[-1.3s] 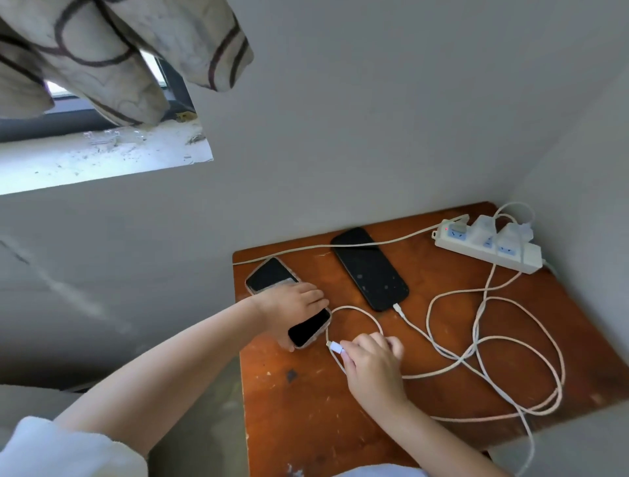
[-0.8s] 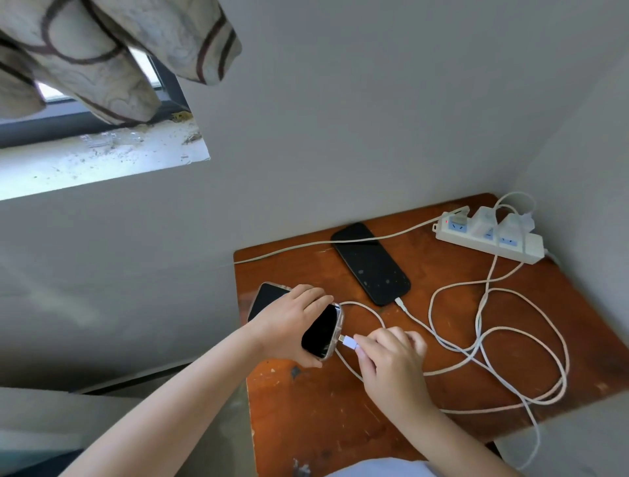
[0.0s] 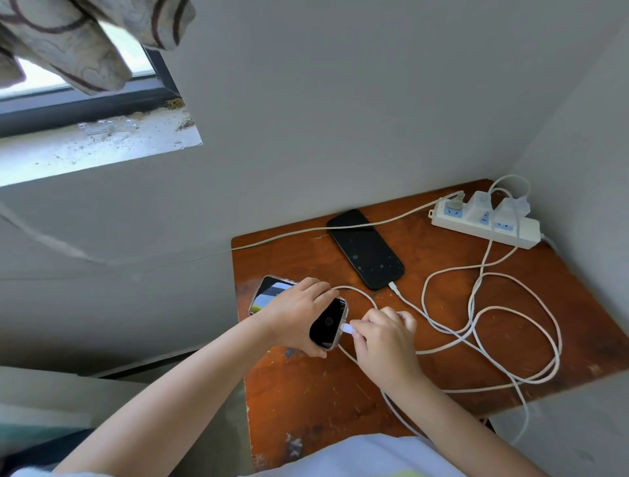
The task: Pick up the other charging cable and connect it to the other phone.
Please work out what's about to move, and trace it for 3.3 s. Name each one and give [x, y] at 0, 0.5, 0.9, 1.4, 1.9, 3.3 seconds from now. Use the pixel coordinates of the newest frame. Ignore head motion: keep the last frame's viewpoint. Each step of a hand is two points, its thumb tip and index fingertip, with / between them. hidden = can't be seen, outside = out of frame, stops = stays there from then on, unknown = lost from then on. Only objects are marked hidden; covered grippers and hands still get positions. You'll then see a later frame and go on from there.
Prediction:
phone in clear case: [299, 312] [299, 312] [299, 312] [299, 295] [278, 285] [297, 276]
white charging cable: [348, 329] [349, 327] [349, 331] [343, 325] [305, 324] [305, 324]
left hand: [331, 347]/[340, 289] [334, 344]/[340, 286] [334, 346]/[340, 287] [320, 332]/[340, 280] [272, 318]/[313, 289] [272, 294]/[256, 275]
right hand: [356, 343]/[353, 333] [356, 339]/[356, 332] [359, 341]/[358, 334] [370, 334]/[370, 333] [383, 316]/[384, 303] [352, 329]/[363, 294]

